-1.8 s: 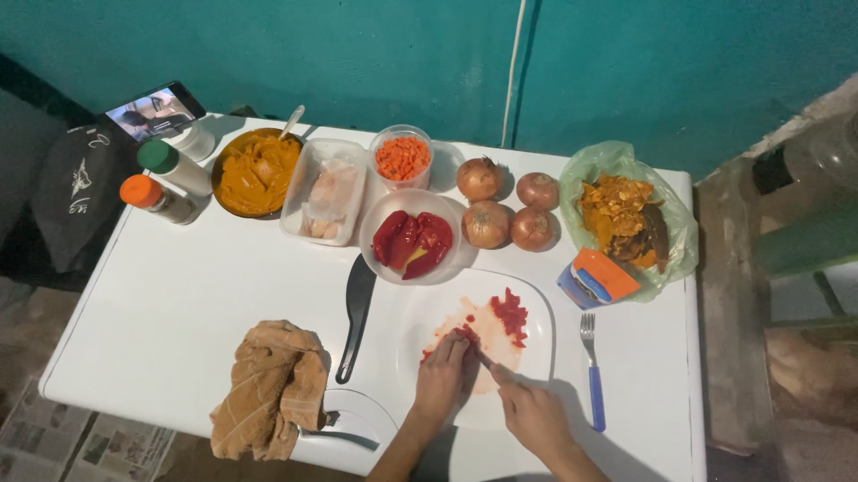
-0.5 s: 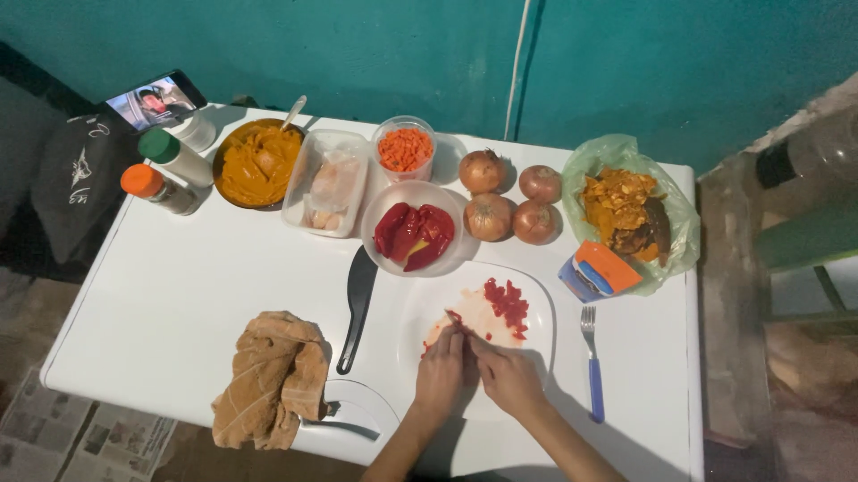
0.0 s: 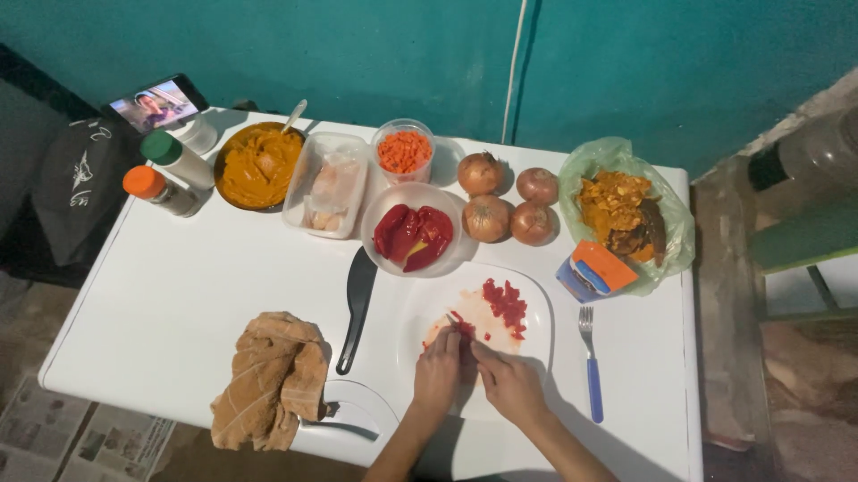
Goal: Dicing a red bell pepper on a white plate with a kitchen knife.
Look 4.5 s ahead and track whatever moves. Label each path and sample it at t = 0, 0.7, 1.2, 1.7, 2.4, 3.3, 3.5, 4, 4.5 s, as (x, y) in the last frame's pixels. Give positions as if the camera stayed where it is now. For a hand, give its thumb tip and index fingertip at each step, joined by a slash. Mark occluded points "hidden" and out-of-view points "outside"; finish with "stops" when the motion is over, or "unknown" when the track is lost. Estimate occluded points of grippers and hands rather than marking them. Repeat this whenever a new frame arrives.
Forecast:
blue-handled kitchen knife: (475, 341) (494, 338) (491, 371) (498, 361) (494, 364) (474, 336) (472, 341) (488, 356) (495, 352)
left hand: (456, 353)/(456, 335) (476, 360)/(453, 335) (463, 357)/(456, 342) (465, 365)/(465, 348) (465, 353)/(451, 323) (466, 357)/(460, 333) (468, 358)/(463, 321) (463, 355)/(459, 336) (450, 362)/(444, 327)
right hand: (482, 365)/(474, 343) (502, 354)/(494, 327) (497, 386)/(492, 360) (502, 384)/(497, 359) (500, 386)/(496, 361) (480, 355)/(473, 336) (479, 364)/(472, 350) (501, 381)/(492, 359) (500, 374)/(496, 351)

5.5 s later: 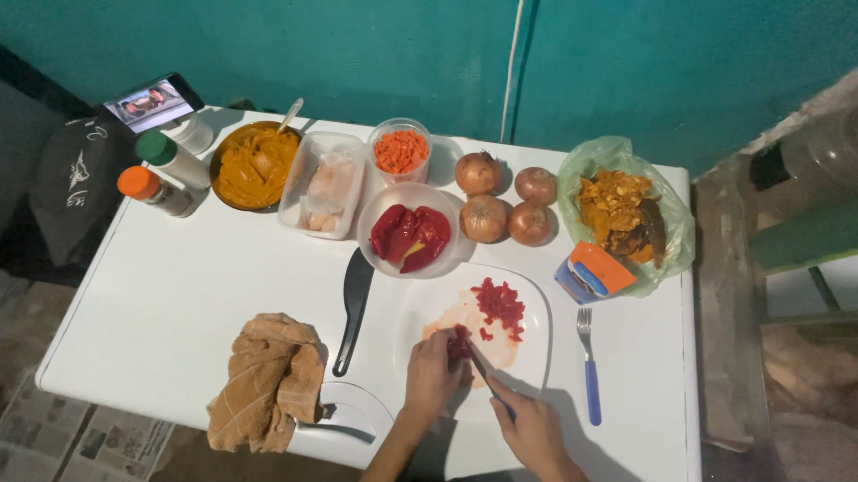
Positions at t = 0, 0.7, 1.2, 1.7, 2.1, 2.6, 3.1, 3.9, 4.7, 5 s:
blue-handled kitchen knife: (487, 375) (481, 371) (479, 362) (490, 357) (485, 361) (472, 356) (465, 350) (496, 365) (498, 348) (492, 352)
left hand: (462, 360)/(454, 335) (462, 361)/(458, 349) (453, 360)/(453, 350) (460, 357)/(447, 336) (456, 358)/(453, 348) (453, 360)/(452, 350) (451, 359)/(449, 345) (452, 359)/(441, 344) (468, 346)/(459, 328) (471, 342)/(467, 331)
right hand: (493, 403)/(487, 373) (487, 391)/(478, 366) (489, 382)/(481, 362) (502, 380)/(494, 361) (491, 384)/(481, 358) (484, 379)/(473, 358) (482, 379)/(471, 356) (511, 385)/(501, 359) (505, 370)/(499, 346) (502, 382)/(494, 355)

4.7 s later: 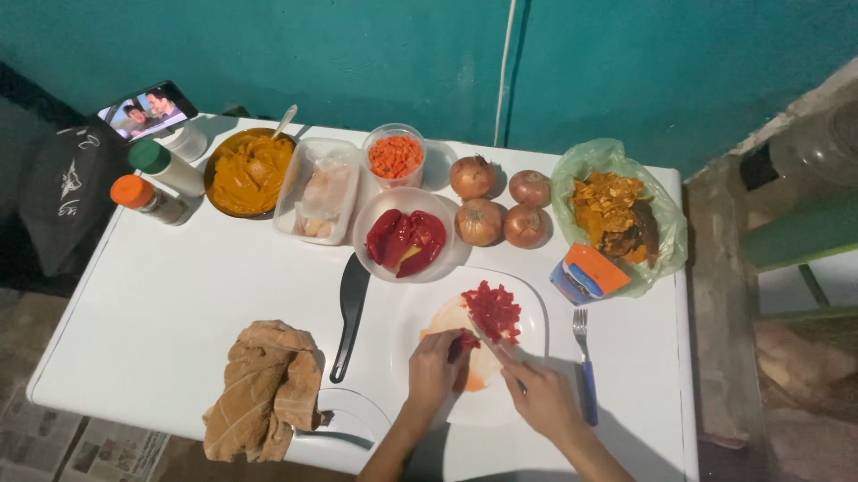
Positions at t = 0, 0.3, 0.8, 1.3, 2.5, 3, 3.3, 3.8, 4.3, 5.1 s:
blue-handled kitchen knife: (496, 351) (490, 355) (481, 349) (481, 350) (485, 334) (491, 357) (482, 350) (482, 345) (478, 342) (481, 355)
right hand: (504, 373)/(497, 349) (500, 384)/(492, 358) (490, 373)/(483, 350) (490, 374)/(481, 349) (493, 353)/(482, 330) (498, 377)/(490, 349) (490, 370)/(483, 347) (493, 371)/(485, 347) (487, 363)/(479, 342) (495, 377)/(486, 353)

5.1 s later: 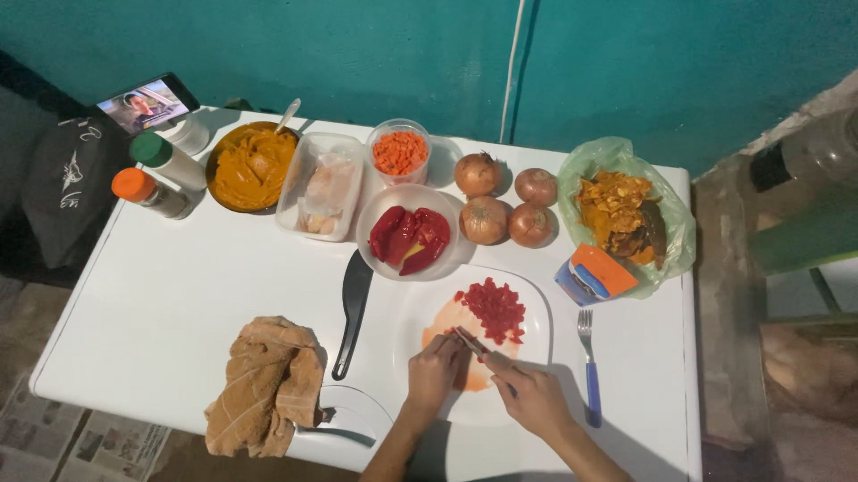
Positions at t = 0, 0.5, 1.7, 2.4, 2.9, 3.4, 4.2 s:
blue-handled kitchen knife: (483, 356) (476, 347) (488, 328) (471, 350) (483, 362) (486, 355) (471, 343)
right hand: (495, 378)/(487, 355) (485, 368)/(477, 350) (496, 349)/(486, 328) (479, 361)/(471, 343) (496, 381)/(484, 355) (494, 376)/(488, 349) (484, 365)/(473, 345)

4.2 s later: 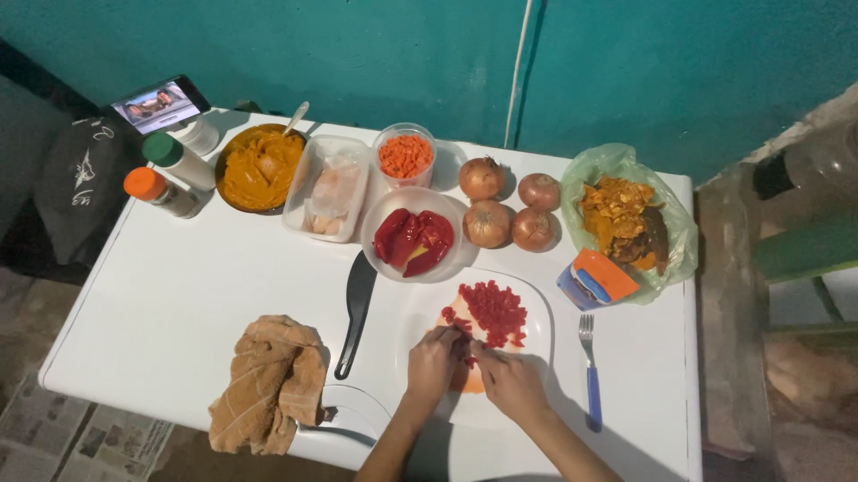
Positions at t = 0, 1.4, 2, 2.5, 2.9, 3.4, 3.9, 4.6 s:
blue-handled kitchen knife: (472, 343) (472, 356) (476, 361) (458, 349) (474, 361) (455, 356) (454, 364) (487, 375)
sliced red bell pepper: (459, 337) (451, 339) (445, 341) (446, 341) (445, 340) (442, 345) (439, 345) (457, 339)
left hand: (454, 347)/(457, 336) (445, 349)/(446, 343) (446, 345)/(441, 329) (445, 346)/(445, 341) (430, 348)/(436, 331) (430, 348)/(435, 341) (428, 354)/(433, 345) (450, 328)/(446, 312)
right hand: (485, 365)/(473, 345) (483, 377)/(473, 351) (492, 386)/(482, 366) (469, 371)/(459, 351) (487, 383)/(474, 359) (469, 377)/(458, 356) (461, 385)/(453, 360) (492, 398)/(489, 370)

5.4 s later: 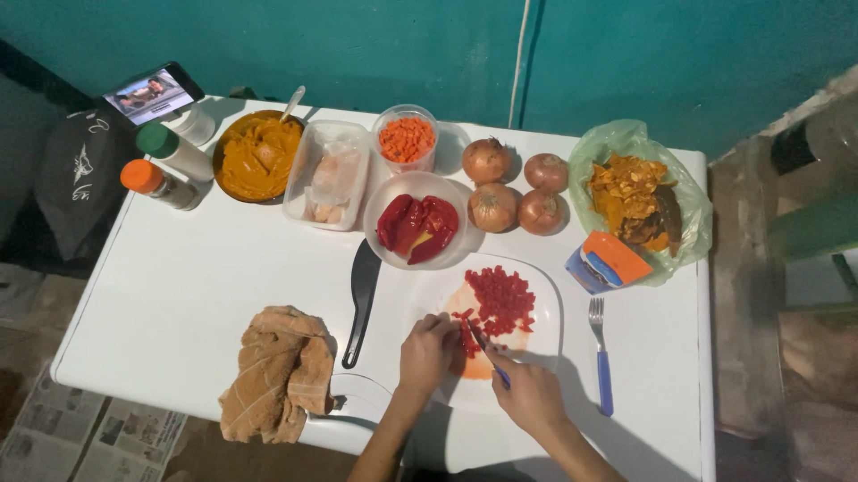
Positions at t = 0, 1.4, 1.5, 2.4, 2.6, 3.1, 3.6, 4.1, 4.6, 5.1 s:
blue-handled kitchen knife: (488, 351) (482, 362) (481, 366) (509, 353) (530, 363) (521, 369) (522, 358) (504, 352) (451, 357) (474, 360)
sliced red bell pepper: (464, 335) (459, 340) (459, 343) (496, 337) (498, 339) (495, 344) (494, 334) stops
left hand: (454, 334)/(456, 324) (447, 347)/(455, 325) (437, 362)/(456, 334) (445, 338)/(455, 312) (454, 350)/(460, 338) (495, 356)/(494, 351) (469, 361)/(478, 346) (441, 343)/(443, 334) (423, 340)/(422, 332) (401, 331)/(401, 326)
right hand: (495, 374)/(488, 344) (491, 394)/(478, 360) (491, 389)/(481, 356) (518, 381)/(510, 348) (542, 387)/(530, 358) (540, 392)/(525, 373) (532, 381)/(519, 355) (511, 373)/(509, 343) (461, 375)/(458, 350) (485, 393)/(471, 368)

